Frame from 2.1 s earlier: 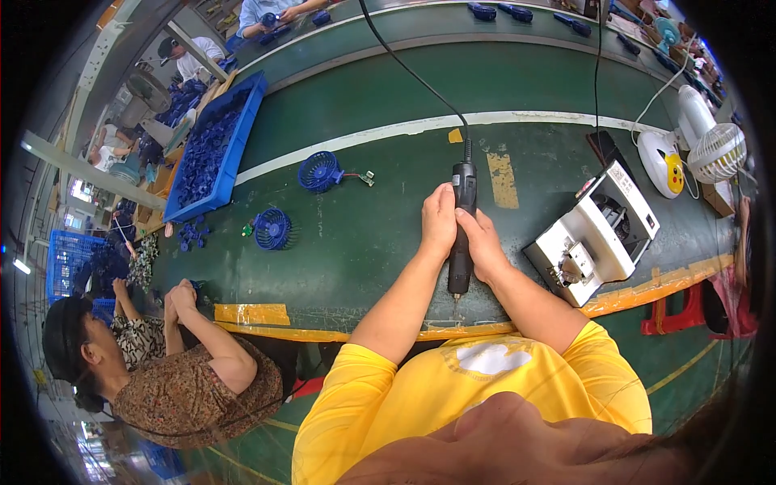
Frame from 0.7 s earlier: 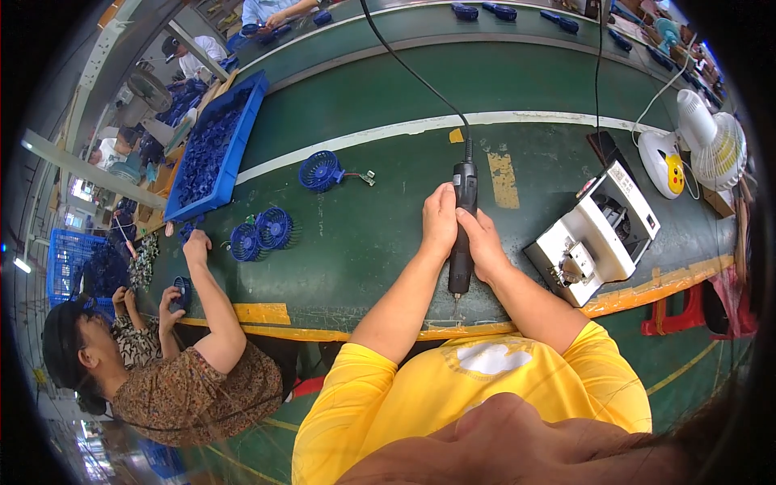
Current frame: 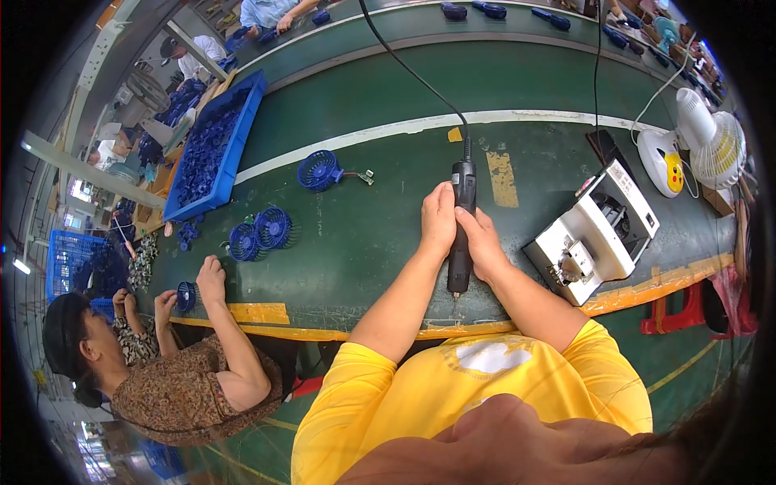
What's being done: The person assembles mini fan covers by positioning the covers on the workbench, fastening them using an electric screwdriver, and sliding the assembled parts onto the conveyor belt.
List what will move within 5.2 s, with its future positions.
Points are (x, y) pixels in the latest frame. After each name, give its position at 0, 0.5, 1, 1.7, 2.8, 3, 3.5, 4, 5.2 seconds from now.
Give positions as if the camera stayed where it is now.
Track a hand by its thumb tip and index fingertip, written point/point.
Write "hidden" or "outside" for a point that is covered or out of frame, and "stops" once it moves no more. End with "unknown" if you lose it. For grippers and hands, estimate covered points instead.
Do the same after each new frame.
black electric screwdriver: (461, 226) (461, 226) (461, 226) (461, 226) (490, 220) (497, 238) (524, 271) (606, 294) (520, 307)
blue mini fan cover: (273, 227) (273, 227) (273, 227) (273, 227) (273, 227) (273, 227) (373, 236) (449, 280) (469, 309)
left hand: (449, 195)/(460, 198) (449, 195)/(460, 198) (449, 194)/(460, 197) (448, 195)/(459, 197) (448, 202)/(444, 190) (422, 198)/(407, 180) (434, 242)/(417, 222) (464, 316)/(466, 305) (492, 341)/(485, 334)
right hand: (463, 218)/(456, 221) (463, 218)/(456, 221) (462, 218)/(456, 221) (462, 219)/(454, 220) (480, 229)/(483, 204) (472, 268)/(482, 226) (513, 294)/(505, 251) (611, 330)/(609, 260) (503, 337)/(508, 290)

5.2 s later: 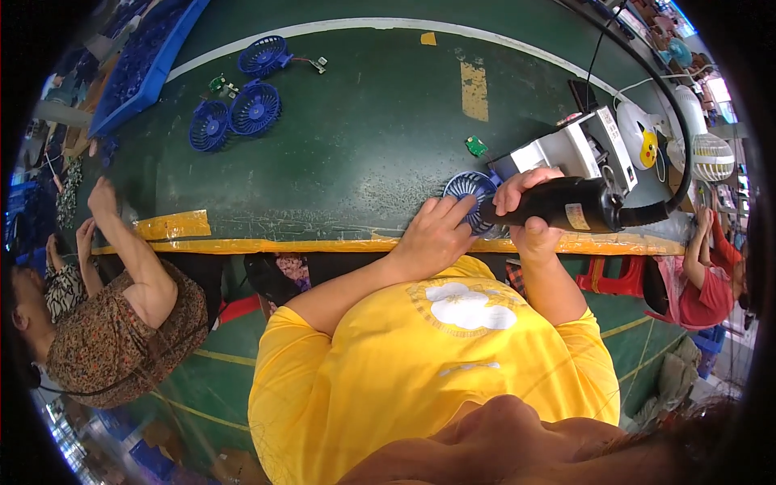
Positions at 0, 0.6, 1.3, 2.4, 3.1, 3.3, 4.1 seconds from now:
black electric screwdriver: (553, 205) (644, 231) (640, 224) (571, 195) (581, 247) (637, 253) (599, 240)
blue mini fan cover: (263, 57) (263, 57) (263, 57) (263, 57) (300, 104) (389, 182) (501, 220)
blue mini fan cover: (469, 201) (485, 219) (476, 220) (458, 218) (407, 5) stops
left hand: (474, 252)/(466, 242) (476, 261)/(473, 254) (467, 264)/(466, 255) (451, 249)/(449, 240) (358, 162)/(360, 147) (392, 219)/(397, 204) (474, 263)/(480, 254)
right hand: (532, 240)/(532, 183) (653, 262)/(646, 199) (648, 252)/(641, 190) (579, 231)/(556, 158) (573, 282)/(565, 210) (640, 294)/(623, 217) (599, 279)/(583, 208)

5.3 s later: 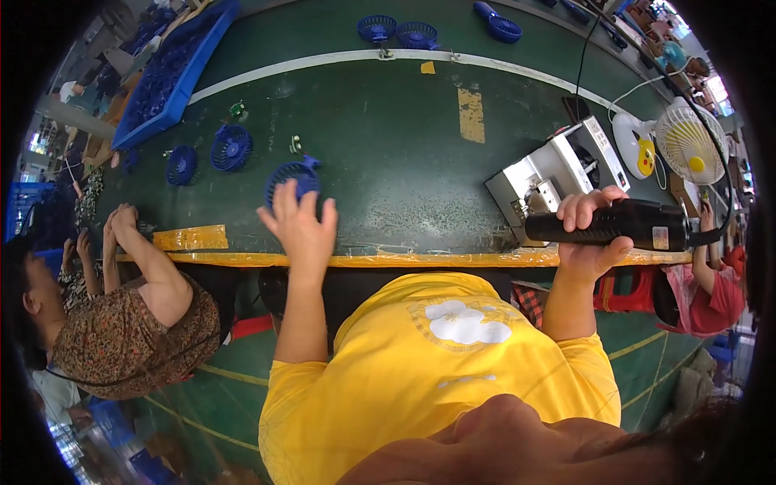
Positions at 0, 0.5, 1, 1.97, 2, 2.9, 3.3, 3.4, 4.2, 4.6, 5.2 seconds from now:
black electric screwdriver: (607, 226) (560, 224) (527, 218) (558, 209) (549, 210) (542, 203) (629, 248) (634, 242) (540, 217) (549, 222) (577, 227)
blue mini fan cover: (292, 188) (462, 216) (454, 216) (463, 230) (461, 229) (443, 243) (337, 83) stops
blue mini fan cover: (230, 148) (230, 148) (230, 148) (230, 148) (230, 148) (230, 148) (317, 148) (379, 167) (464, 219) (472, 225) (469, 243)
left hand: (368, 219)/(357, 200) (467, 262)/(462, 254) (465, 262)/(459, 253) (459, 268)/(463, 260) (459, 268)/(462, 260) (452, 260)/(452, 254) (390, 201)/(388, 189) (405, 213)/(405, 200) (459, 262)/(463, 254) (464, 264)/(468, 257) (460, 272)/(466, 266)
right hand: (636, 263)/(607, 195) (556, 256)/(545, 197) (498, 253)/(504, 206) (567, 245)/(550, 185) (549, 246)/(536, 186) (539, 237)/(521, 176) (638, 287)/(628, 209) (639, 281)/(634, 208) (527, 247)/(525, 201) (544, 253)/(533, 198) (577, 262)/(567, 201)

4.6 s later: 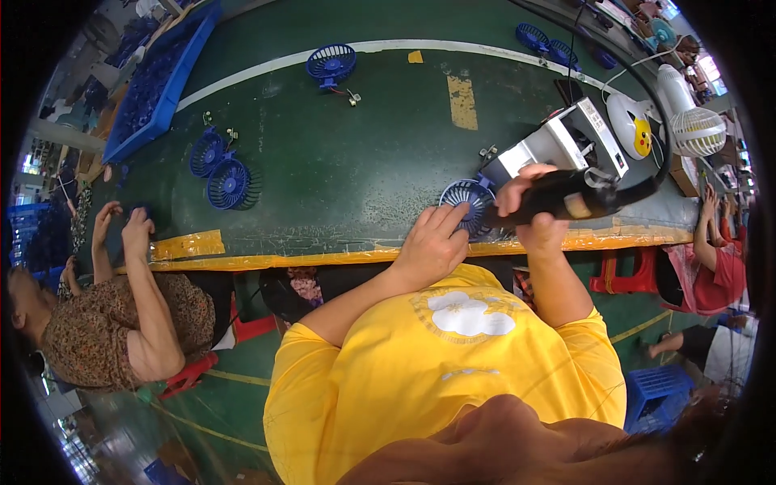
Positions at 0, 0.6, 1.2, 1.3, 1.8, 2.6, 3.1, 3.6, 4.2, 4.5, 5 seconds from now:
black electric screwdriver: (549, 200) (580, 203) (504, 190) (521, 188) (528, 211) (617, 200) (542, 200) (539, 200) (590, 193) (523, 186) (534, 176)
blue mini fan cover: (467, 209) (464, 227) (449, 228) (449, 228) (548, 41) stops
blue mini fan cover: (228, 184) (228, 184) (228, 184) (228, 184) (228, 184) (442, 200) (458, 202) (456, 205) (467, 211) (461, 216) (443, 213)
left hand: (462, 253)/(466, 244) (458, 261)/(464, 254) (443, 253)/(443, 249) (441, 251)/(440, 249) (377, 142)/(379, 101) (458, 247)/(450, 237) (465, 249)/(457, 241) (465, 251)/(457, 241) (469, 256)/(465, 247) (462, 257)/(457, 249) (451, 253)/(444, 246)
right hand: (547, 233)/(530, 176) (583, 240)/(566, 176) (476, 229)/(474, 180) (507, 220)/(496, 164) (504, 239)/(505, 196) (628, 232)/(606, 174) (533, 239)/(521, 181) (534, 236)/(517, 172) (596, 226)/(573, 165) (502, 228)/(496, 165) (528, 204)/(512, 152)

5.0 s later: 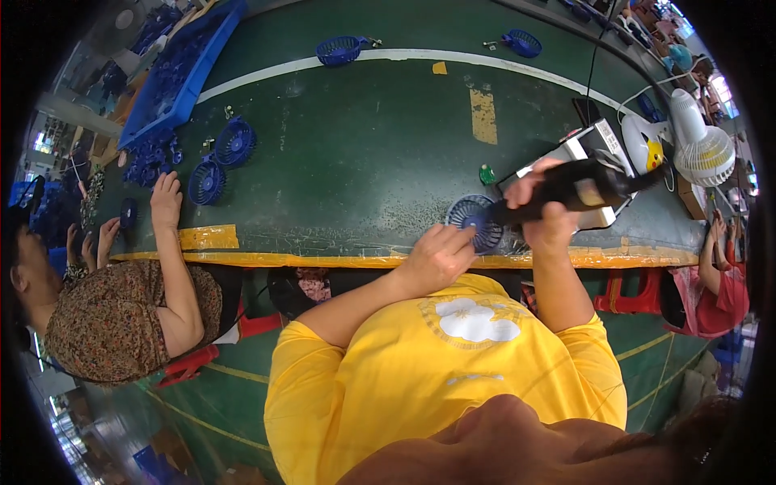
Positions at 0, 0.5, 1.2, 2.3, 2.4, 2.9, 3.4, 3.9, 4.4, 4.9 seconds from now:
black electric screwdriver: (559, 194) (563, 236) (633, 221) (588, 224) (624, 226) (588, 220) (532, 202) (598, 227) (645, 238) (581, 231)
blue mini fan cover: (235, 143) (225, 153) (491, 231) (486, 228) (485, 225) (491, 236) (484, 235) (482, 66) (506, 44) (506, 44)
blue mini fan cover: (475, 223) (590, 78) stops
blue mini fan cover: (207, 182) (207, 182) (207, 182) (207, 182) (207, 182) (207, 182) (207, 182) (207, 182) (394, 166) (482, 221)
left hand: (471, 264)/(465, 257) (328, 146)/(329, 115) (492, 272)/(485, 259) (482, 268)/(480, 260) (479, 266)/(481, 258) (472, 268)/(478, 258) (463, 263)/(469, 253) (427, 162)/(436, 123) (409, 211)/(408, 201) (480, 266)/(480, 257)
right hand: (553, 220)/(539, 170) (553, 266)/(546, 215) (638, 250)/(627, 197) (588, 259)/(573, 195) (631, 262)/(615, 195) (590, 255)/(574, 194) (498, 241)/(498, 197) (601, 259)/(584, 195) (644, 269)/(638, 206) (578, 267)/(565, 206)

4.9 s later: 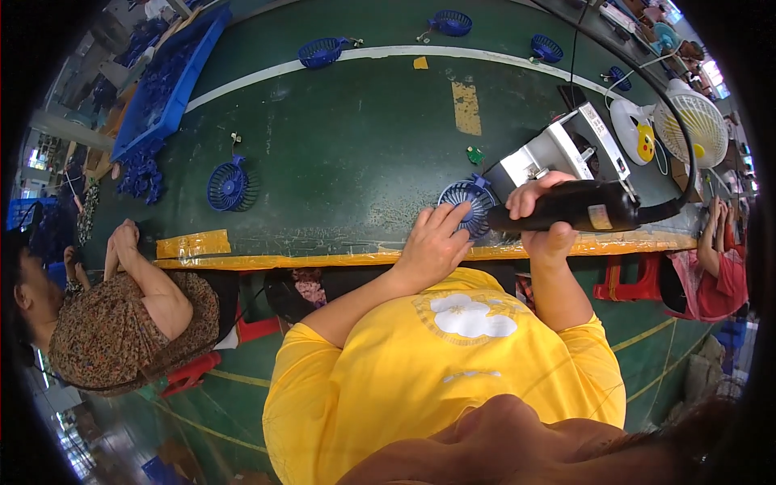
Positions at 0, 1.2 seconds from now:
black electric screwdriver: (564, 209) (584, 192)
right hand: (563, 245)/(547, 185) (601, 227)/(574, 166)

